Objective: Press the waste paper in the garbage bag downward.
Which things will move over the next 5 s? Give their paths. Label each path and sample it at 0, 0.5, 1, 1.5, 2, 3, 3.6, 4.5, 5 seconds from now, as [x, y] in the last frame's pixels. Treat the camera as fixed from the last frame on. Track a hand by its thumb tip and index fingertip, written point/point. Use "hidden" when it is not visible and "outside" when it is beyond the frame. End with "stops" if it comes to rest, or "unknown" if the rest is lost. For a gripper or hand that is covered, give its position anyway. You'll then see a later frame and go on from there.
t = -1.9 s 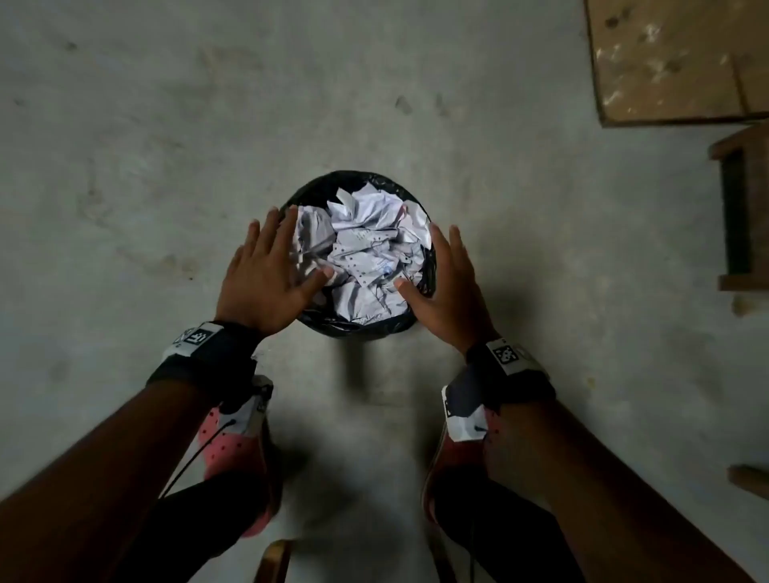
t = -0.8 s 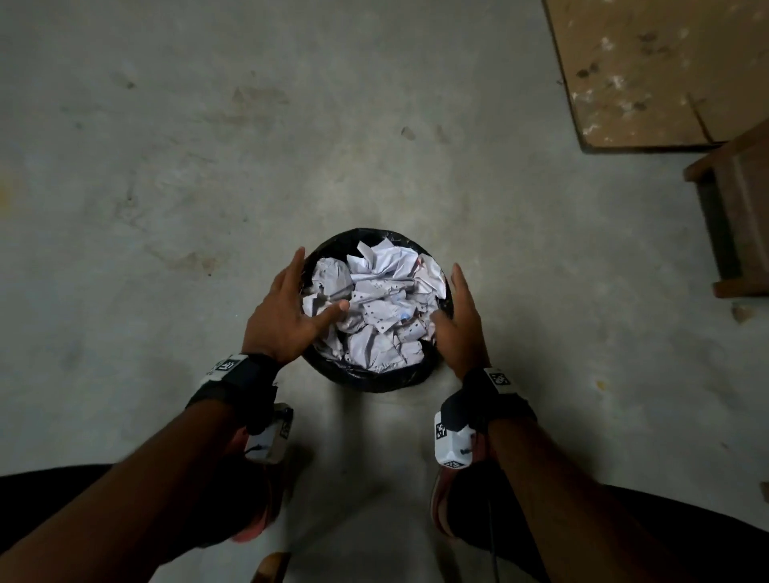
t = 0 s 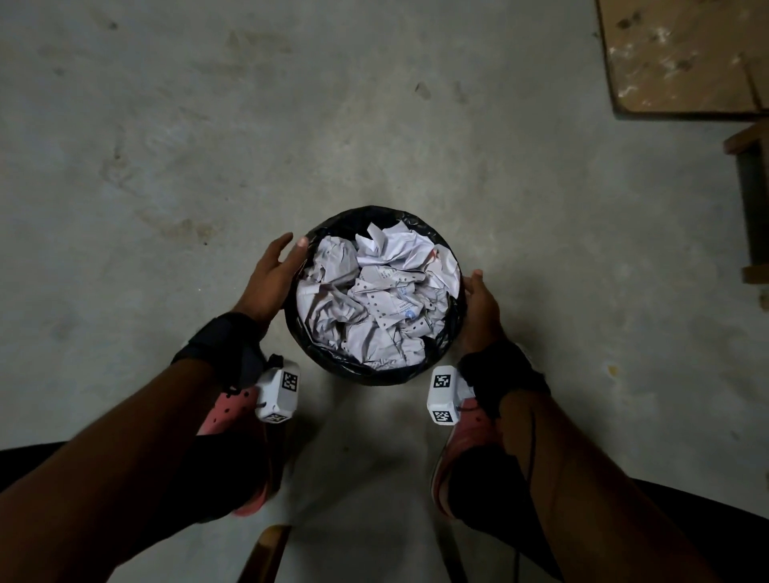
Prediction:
black garbage bag: [375, 296] [371, 294] [371, 297] [368, 297] [367, 291] [365, 286] [367, 285] [371, 274] [365, 284]
left hand: [305, 238]/[295, 233] [311, 249]/[308, 242] [301, 254]/[300, 259] [300, 261]/[299, 255] [298, 270]/[303, 275] [290, 310]/[280, 323] [289, 315]/[280, 334] [317, 344]/[298, 350] [326, 375]/[296, 364]
right hand: [465, 271]/[437, 278] [464, 274]/[456, 271] [464, 269]/[457, 269] [463, 273]/[459, 271] [453, 304]/[446, 301] [443, 322]/[452, 326] [442, 321]/[455, 334] [439, 349]/[449, 350] [418, 371]/[437, 371]

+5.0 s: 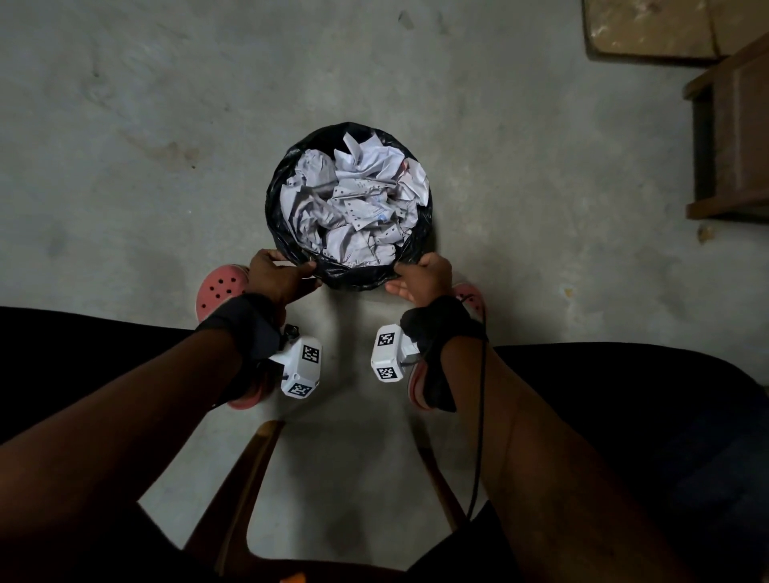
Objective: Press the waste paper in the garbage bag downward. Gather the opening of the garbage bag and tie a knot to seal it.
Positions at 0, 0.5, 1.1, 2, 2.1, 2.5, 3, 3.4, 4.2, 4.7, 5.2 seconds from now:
black garbage bag: [348, 207] [350, 205] [348, 201] [342, 198] [343, 197] [348, 202] [347, 199] [345, 192] [347, 170] stops
left hand: [315, 267]/[289, 257] [306, 257]/[301, 262] [311, 237]/[311, 241] [266, 195]/[258, 203] [264, 185]/[256, 190] [267, 160]/[261, 181] [275, 146]/[274, 147] [285, 133]/[280, 118] [257, 82]/[256, 66] [258, 152]/[233, 114] [226, 126]/[226, 101]
right hand: [396, 268]/[412, 265] [400, 263]/[404, 262] [411, 255]/[412, 258] [433, 222]/[433, 214] [434, 220]/[436, 210] [439, 201]/[440, 202] [431, 169]/[429, 163] [428, 152]/[426, 147] [457, 127]/[453, 120] [428, 172]/[450, 146] [474, 150]/[488, 121]

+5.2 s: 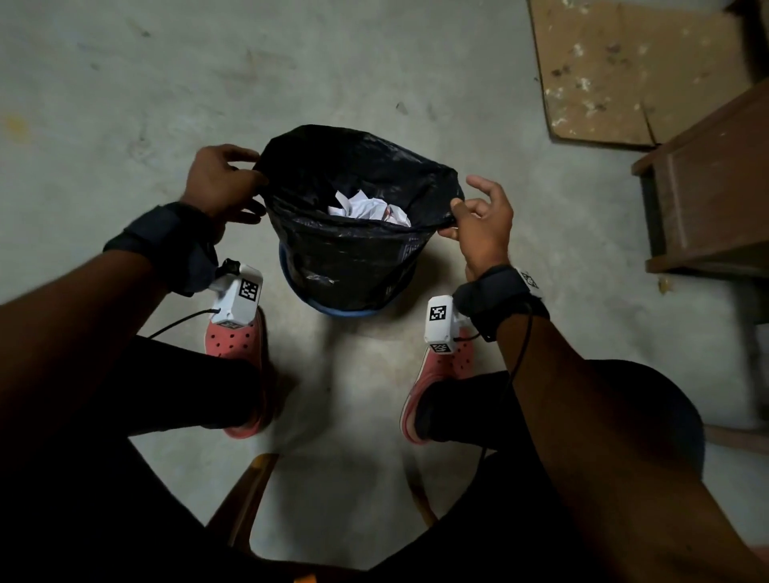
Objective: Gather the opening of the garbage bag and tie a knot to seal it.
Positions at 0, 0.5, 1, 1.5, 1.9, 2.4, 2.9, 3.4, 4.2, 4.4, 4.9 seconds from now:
crumpled white waste paper: [369, 210] [369, 210] [369, 210] [368, 205] [392, 209] [394, 217] [367, 197] [367, 197] [367, 197] hidden hidden
left hand: [265, 181]/[265, 164] [277, 136]/[276, 139] [285, 133]/[286, 134] [395, 207]/[391, 196] [391, 220]/[387, 208] [393, 235]/[392, 222] [350, 225]/[312, 214] [315, 177]/[318, 142] [319, 163]/[318, 158] [303, 149]/[309, 161] [313, 157]/[311, 168]
right hand: [456, 205]/[467, 185] [446, 181]/[455, 186] [446, 178]/[452, 172] [414, 164]/[416, 165] [410, 153]/[417, 158] [436, 146]/[435, 144] [421, 241]/[420, 233] [425, 211]/[437, 152] [404, 182]/[408, 168] [418, 176]/[412, 186] [411, 171]/[409, 184]

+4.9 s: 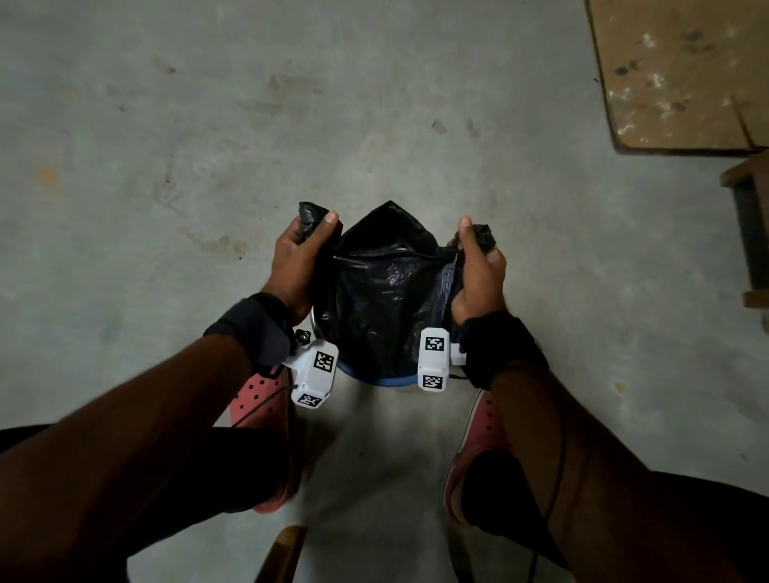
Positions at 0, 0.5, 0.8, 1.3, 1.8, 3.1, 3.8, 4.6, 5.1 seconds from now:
black garbage bag: [386, 291] [390, 288] [392, 302] [390, 303] [391, 304] [391, 301] [392, 307] [396, 303] [398, 312]
left hand: [338, 219]/[336, 229] [344, 225]/[351, 221] [323, 208]/[335, 236] [366, 230]/[372, 231] [355, 237]/[368, 253] [372, 236]/[381, 252] [397, 246]/[407, 257] [375, 228]/[379, 245] [400, 254]/[404, 266]
right hand: [458, 224]/[455, 242] [452, 245]/[444, 247] [474, 231]/[449, 239] [427, 232]/[427, 256] [437, 251]/[424, 255] [418, 235]/[405, 238] [407, 259]/[412, 246] [427, 254]/[425, 241] [427, 255]/[420, 242]

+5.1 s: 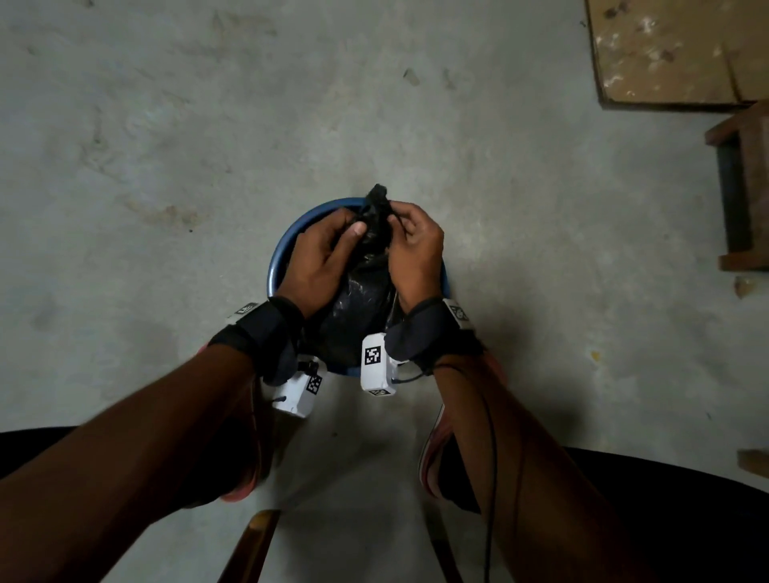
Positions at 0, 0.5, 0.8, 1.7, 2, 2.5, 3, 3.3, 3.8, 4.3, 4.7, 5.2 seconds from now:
black garbage bag: [361, 290] [359, 287] [358, 290] [349, 291] [344, 294] [343, 297] [346, 298] stops
left hand: [359, 223]/[365, 236] [364, 216]/[368, 225] [371, 229]/[361, 228] [324, 229]/[339, 218] [332, 239]/[342, 230] [332, 249]/[340, 247] [341, 256]/[332, 266] [331, 229]/[338, 249] [336, 221]/[348, 232] [352, 223]/[351, 239] [364, 230]/[371, 243] [355, 263]/[350, 246]
right hand: [393, 223]/[385, 209] [372, 241]/[362, 219] [376, 238]/[366, 220] [370, 245]/[351, 239] [363, 243]/[346, 234] [359, 252]/[349, 244] [372, 250]/[366, 232] [391, 227]/[377, 228] [388, 213]/[371, 220] [372, 236]/[371, 219] [376, 234]/[367, 222] [379, 232]/[364, 230]

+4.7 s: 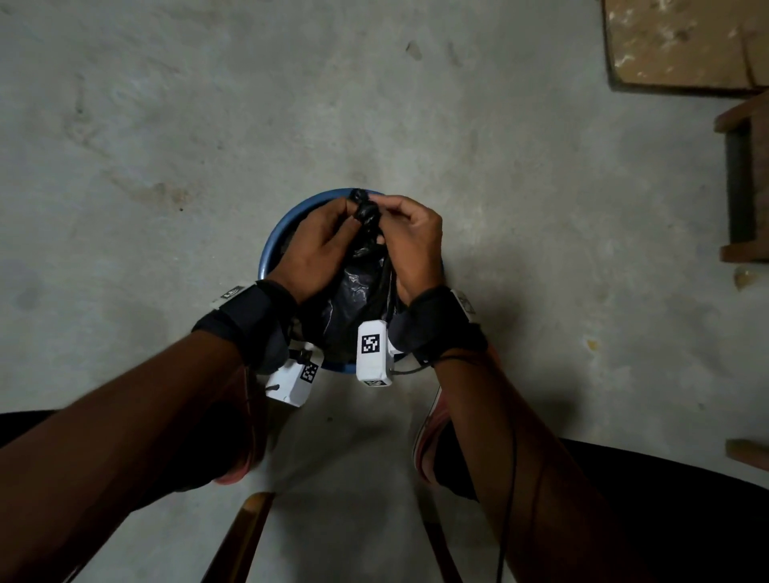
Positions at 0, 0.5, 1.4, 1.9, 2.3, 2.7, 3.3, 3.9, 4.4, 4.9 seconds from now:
black garbage bag: [353, 284] [349, 283] [343, 291] [346, 288] [349, 295] [347, 300] [348, 305] [345, 298] [342, 293] [344, 300]
left hand: [363, 211]/[371, 226] [353, 247]/[348, 228] [327, 239]/[338, 237] [315, 228]/[320, 231] [343, 255]/[342, 253] [343, 263]/[336, 268] [314, 264]/[305, 268] [351, 257]/[331, 264] [337, 213]/[329, 246] [319, 227]/[318, 248]
right hand: [376, 216]/[366, 204] [379, 214]/[363, 211] [357, 240]/[348, 229] [378, 280]/[370, 276] [382, 255]/[382, 267] [369, 277]/[377, 276] [389, 291]/[402, 310] [390, 279]/[384, 282] [356, 253]/[370, 271] [368, 287]/[382, 307]

